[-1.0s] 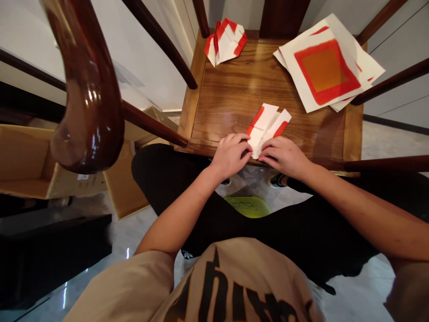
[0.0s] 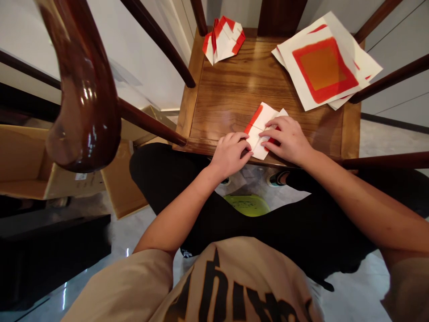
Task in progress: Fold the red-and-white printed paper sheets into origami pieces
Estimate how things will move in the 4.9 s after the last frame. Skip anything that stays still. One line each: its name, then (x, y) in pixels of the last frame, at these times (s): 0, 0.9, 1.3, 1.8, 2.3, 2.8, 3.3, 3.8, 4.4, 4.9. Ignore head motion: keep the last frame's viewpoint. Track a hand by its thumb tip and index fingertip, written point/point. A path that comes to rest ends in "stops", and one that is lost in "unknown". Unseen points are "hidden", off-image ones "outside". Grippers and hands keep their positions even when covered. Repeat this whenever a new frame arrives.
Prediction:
right hand: (263, 143)/(259, 137) (264, 144)/(258, 136) (265, 143)/(259, 134) (257, 161)/(256, 136) (270, 144)/(283, 111) (273, 142)/(272, 134) (272, 138)/(272, 135) (273, 136)/(274, 134) (279, 131)/(283, 122) (290, 127)/(285, 121)

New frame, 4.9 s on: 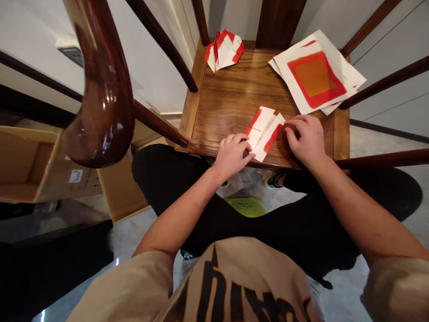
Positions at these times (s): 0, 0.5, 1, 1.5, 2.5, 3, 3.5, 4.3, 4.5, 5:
left hand: (253, 155)/(250, 152) (251, 155)/(249, 151) (248, 155)/(250, 151) (248, 154)/(249, 151) (250, 153)/(249, 151) (250, 153)/(249, 151) (250, 152)/(248, 150) (249, 153)/(248, 151) (243, 153)/(245, 152) (250, 151)/(248, 149)
right hand: (287, 130)/(283, 124) (261, 166)/(257, 160) (261, 160)/(258, 159) (258, 148)/(257, 150) (257, 146)/(257, 148) (257, 146)/(256, 147) (255, 169)/(255, 151) (284, 153)/(284, 139) (287, 141)/(281, 134) (278, 143)/(277, 136)

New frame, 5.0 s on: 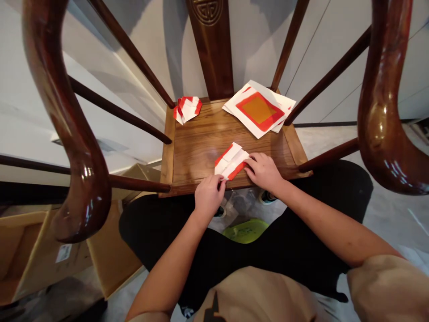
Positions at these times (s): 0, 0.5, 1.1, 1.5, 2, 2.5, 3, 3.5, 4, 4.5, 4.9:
partly folded red-and-white origami paper: (231, 162) (226, 167) (222, 168) (221, 167) (222, 166) (225, 170) stops
left hand: (224, 181)/(224, 179) (207, 172)/(206, 172) (206, 158)/(203, 157) (206, 160)/(206, 158) (218, 179)/(217, 172) (215, 178)/(219, 175) (217, 185)/(219, 186) (220, 188)/(221, 185) (218, 182)/(220, 183) (220, 184)/(219, 185) (220, 191)/(221, 185)
right hand: (247, 168)/(245, 162) (245, 173)/(239, 170) (241, 171)/(237, 169) (240, 178)/(235, 174) (232, 194)/(228, 181) (231, 188)/(229, 186) (226, 180)/(228, 181) (230, 183)/(229, 183) stops

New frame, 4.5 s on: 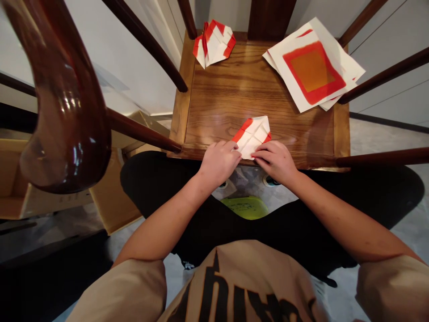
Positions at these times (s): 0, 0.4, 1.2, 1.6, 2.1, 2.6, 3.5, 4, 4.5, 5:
left hand: (241, 156)/(237, 157) (239, 164)/(241, 157) (238, 168)/(241, 158) (239, 168)/(241, 158) (240, 159)/(240, 157) (241, 154)/(239, 153) stops
right hand: (255, 158)/(251, 157) (255, 160)/(251, 159) (255, 166)/(249, 165) (252, 166)/(249, 165) (251, 152)/(249, 153) (252, 150)/(250, 152) (252, 149)/(250, 150) (251, 148)/(250, 150) (256, 156)/(252, 149) (255, 154)/(253, 147)

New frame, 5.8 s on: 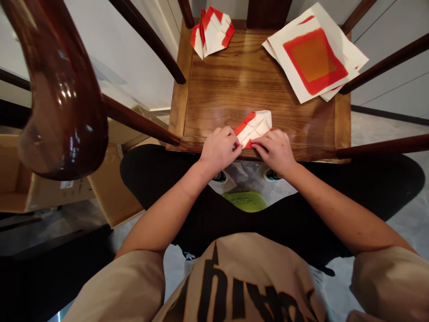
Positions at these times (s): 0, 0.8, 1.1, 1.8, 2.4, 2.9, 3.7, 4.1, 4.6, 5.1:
left hand: (240, 145)/(236, 147) (239, 142)/(239, 139) (239, 149)/(240, 141) (240, 148)/(239, 142) (240, 146)/(237, 145) (241, 146)/(237, 145) (239, 147)/(238, 144) stops

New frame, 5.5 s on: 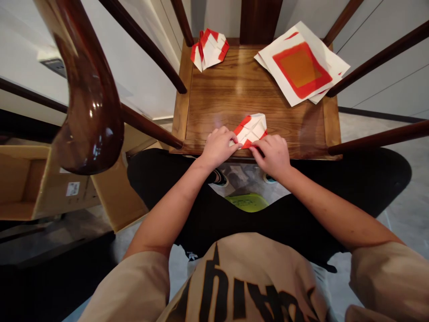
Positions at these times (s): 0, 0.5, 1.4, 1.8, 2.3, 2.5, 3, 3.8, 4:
left hand: (241, 145)/(237, 144) (241, 145)/(236, 144) (240, 148)/(235, 143) (233, 142)/(234, 138) (240, 149)/(245, 147) (244, 161)/(247, 147) (247, 155)/(249, 153) (251, 151)/(247, 150) (251, 150)/(247, 149)
right hand: (251, 149)/(251, 146) (248, 166)/(256, 145) (249, 165)/(255, 146) (254, 160)/(255, 146) (252, 156)/(250, 151) (256, 152)/(254, 149) (262, 146)/(259, 145) (259, 151)/(258, 147) (259, 152)/(258, 147)

